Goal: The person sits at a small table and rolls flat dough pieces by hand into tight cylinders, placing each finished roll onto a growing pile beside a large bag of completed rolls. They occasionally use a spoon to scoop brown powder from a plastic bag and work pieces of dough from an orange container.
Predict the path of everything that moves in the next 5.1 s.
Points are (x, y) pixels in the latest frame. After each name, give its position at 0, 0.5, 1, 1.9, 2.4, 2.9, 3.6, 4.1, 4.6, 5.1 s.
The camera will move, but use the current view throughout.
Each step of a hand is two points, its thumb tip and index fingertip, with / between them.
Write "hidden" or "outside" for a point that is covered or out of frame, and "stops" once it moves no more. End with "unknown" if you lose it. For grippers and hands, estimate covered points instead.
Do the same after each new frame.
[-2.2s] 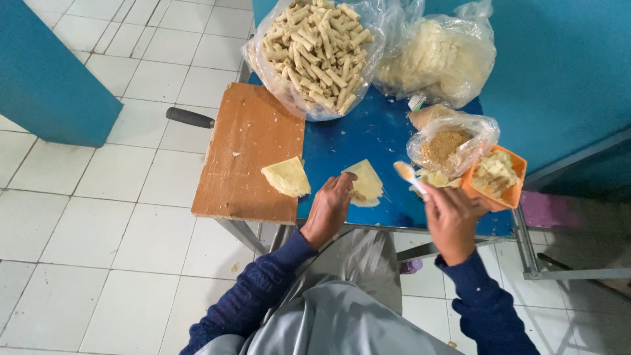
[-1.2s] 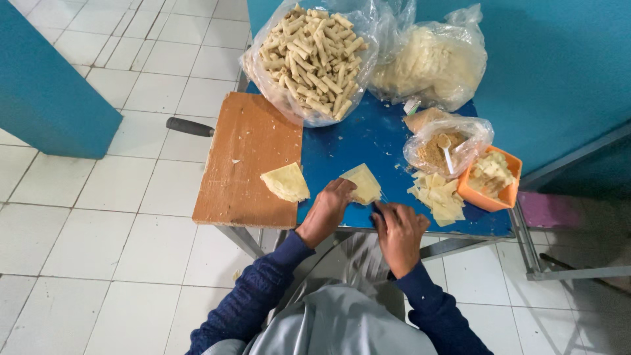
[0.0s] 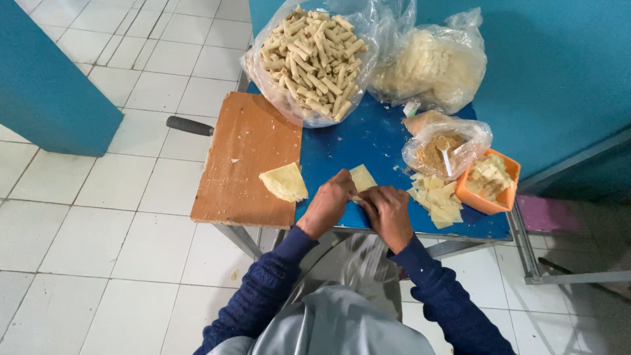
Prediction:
small white plastic spoon: (445, 155) (445, 155) (445, 155) (445, 155) (445, 155) (445, 158) (438, 156) (437, 164) (392, 186) (371, 193)
thin dough wrapper: (361, 183) (360, 183) (360, 183) (356, 181) (371, 169) hidden hidden hidden hidden hidden
left hand: (347, 195)/(352, 194) (354, 194)/(352, 191) (355, 197)/(355, 191) (350, 211)/(356, 196) (357, 215)/(365, 198) (349, 202)/(354, 192) (347, 197)/(338, 187) (346, 195)/(342, 190) (344, 193)/(343, 192) (346, 192)/(355, 183)
right hand: (361, 201)/(362, 197) (362, 192)/(363, 190) (361, 193)/(361, 192) (370, 187)/(360, 167) (368, 167)/(364, 145) (451, 140)/(451, 143) (444, 165)/(443, 160) (447, 174)/(445, 168) (411, 202)/(405, 191) (394, 203)/(386, 195)

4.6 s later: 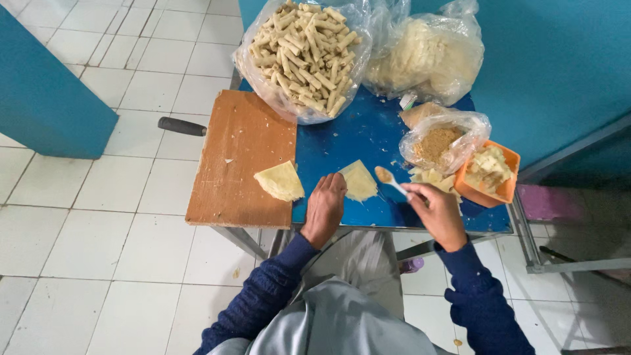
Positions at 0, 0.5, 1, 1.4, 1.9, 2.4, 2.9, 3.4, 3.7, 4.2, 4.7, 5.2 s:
small white plastic spoon: (390, 180) (369, 189) (371, 188) (371, 188) (420, 165) (441, 148) stops
left hand: (343, 189)/(341, 188) (344, 188)/(353, 179) (343, 189)/(348, 177) (340, 189)/(341, 169) (340, 188)/(344, 171) (343, 188)/(343, 171) (346, 188)/(348, 170) (357, 203)/(354, 184) (351, 184)/(355, 184) (358, 190)/(354, 186) (355, 182)/(355, 180) (354, 186)/(356, 179)
right hand: (410, 196)/(404, 185) (393, 197)/(384, 189) (396, 197)/(386, 190) (396, 196)/(387, 190) (436, 181)/(432, 169) (381, 195)/(381, 188) (373, 194)/(372, 187) (368, 194)/(370, 191) (369, 184)/(372, 183) (362, 189)/(363, 185) (363, 183)/(363, 180) (361, 184)/(361, 179)

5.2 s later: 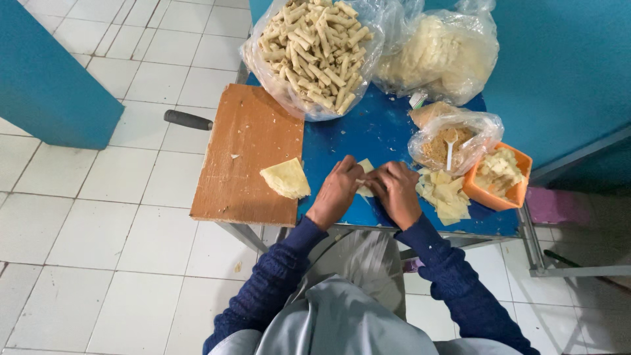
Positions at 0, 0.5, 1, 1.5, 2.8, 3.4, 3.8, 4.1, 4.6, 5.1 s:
small white plastic spoon: (450, 148) (450, 148) (450, 148) hidden (449, 160) (442, 158) (445, 155) (433, 168) (375, 195) (373, 199)
left hand: (360, 184)/(361, 177) (353, 186)/(352, 172) (354, 187)/(351, 171) (355, 182)/(347, 165) (356, 195)/(354, 177) (352, 203)/(351, 184) (352, 202)/(354, 184) (351, 199)/(351, 184) (346, 196)/(347, 173) (347, 196)/(350, 174)
right hand: (366, 182)/(366, 177) (376, 183)/(368, 170) (364, 168)/(359, 148) (409, 76)/(417, 44) (461, 178)/(461, 172) (456, 173)/(454, 168) (459, 171)/(458, 162) (454, 189)/(450, 180) (407, 206)/(399, 199) (410, 214)/(398, 202)

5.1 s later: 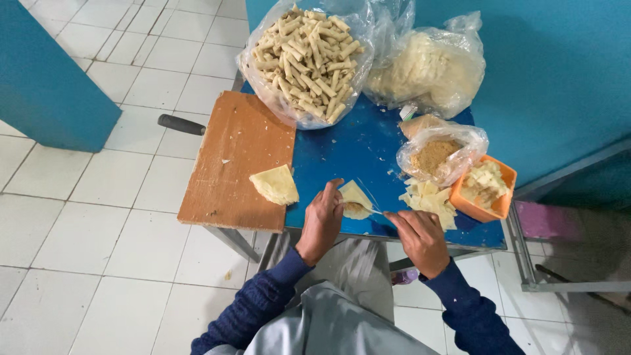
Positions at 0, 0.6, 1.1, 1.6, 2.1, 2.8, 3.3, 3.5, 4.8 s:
small white plastic spoon: (363, 208) (442, 162) (431, 165) stops
left hand: (338, 204)/(342, 182) (347, 216)/(349, 192) (347, 212)/(347, 196) (352, 218)/(351, 197) (356, 218)/(355, 195) (350, 199)/(350, 198) (350, 205)/(350, 202) (351, 202)/(351, 201) (350, 199)/(352, 195)
right hand: (399, 224)/(388, 211) (462, 187)/(459, 173) (375, 215)/(377, 208) (375, 210)/(379, 209) (371, 210)/(367, 202) (364, 195)/(366, 193) (361, 206)/(359, 200) (359, 205)/(359, 200) (364, 203)/(361, 194)

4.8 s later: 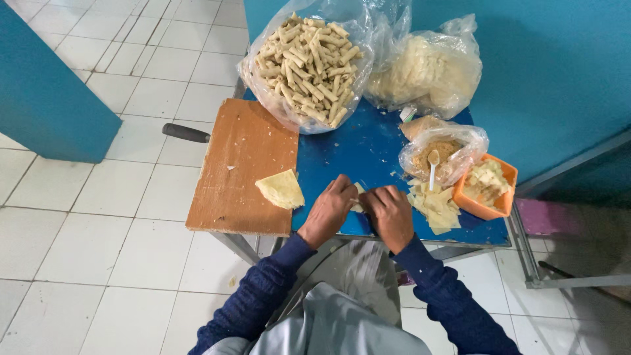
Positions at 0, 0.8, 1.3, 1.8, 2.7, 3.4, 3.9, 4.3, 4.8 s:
small white plastic spoon: (433, 166) (433, 166) (432, 168) (431, 171) (434, 155) (432, 171) (377, 204) (372, 207) (448, 162)
thin dough wrapper: (357, 198) (352, 188) (369, 83) hidden hidden hidden hidden hidden hidden
thin dough wrapper: hidden (357, 200) (357, 200) (380, 197) (363, 202) stops
left hand: (354, 202)/(355, 197) (345, 201)/(340, 191) (349, 195)/(344, 193) (374, 196)/(373, 184) (348, 206)/(349, 185) (346, 206)/(347, 182) (346, 206)/(349, 184) (350, 205)/(351, 186) (354, 216)/(355, 195)
right hand: (367, 205)/(364, 196) (360, 191)/(352, 178) (389, 84)/(375, 75) (441, 160)/(441, 155) (439, 156)/(437, 153) (445, 184)/(443, 177) (398, 215)/(391, 205) (400, 223)/(386, 206) (455, 177)/(456, 164)

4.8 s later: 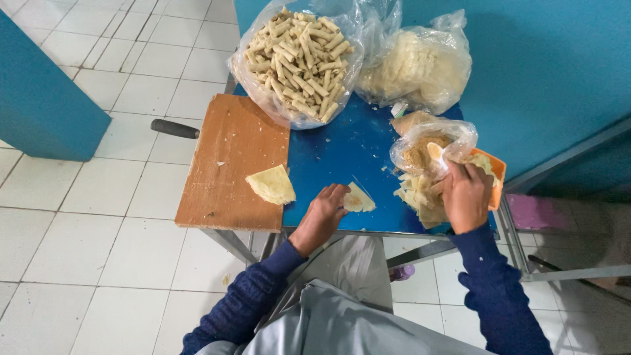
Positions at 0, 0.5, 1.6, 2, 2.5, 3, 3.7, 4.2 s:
thin dough wrapper: (357, 199) (357, 199) (355, 193) (354, 195) (353, 194) (352, 194) (353, 181) (357, 179)
left hand: (346, 212)/(347, 191) (349, 212)/(347, 196) (351, 199)/(352, 195) (348, 197)/(349, 195) (351, 196)/(351, 191) (350, 199)/(350, 191) (297, 191)/(287, 171) (267, 189)/(257, 173)
right hand: (446, 172)/(447, 160) (374, 206)/(376, 199) (363, 194)/(362, 191) (361, 200)/(358, 195) (358, 195)/(359, 192) (358, 194)/(359, 191) (357, 192)/(353, 172) (363, 183)/(355, 179)

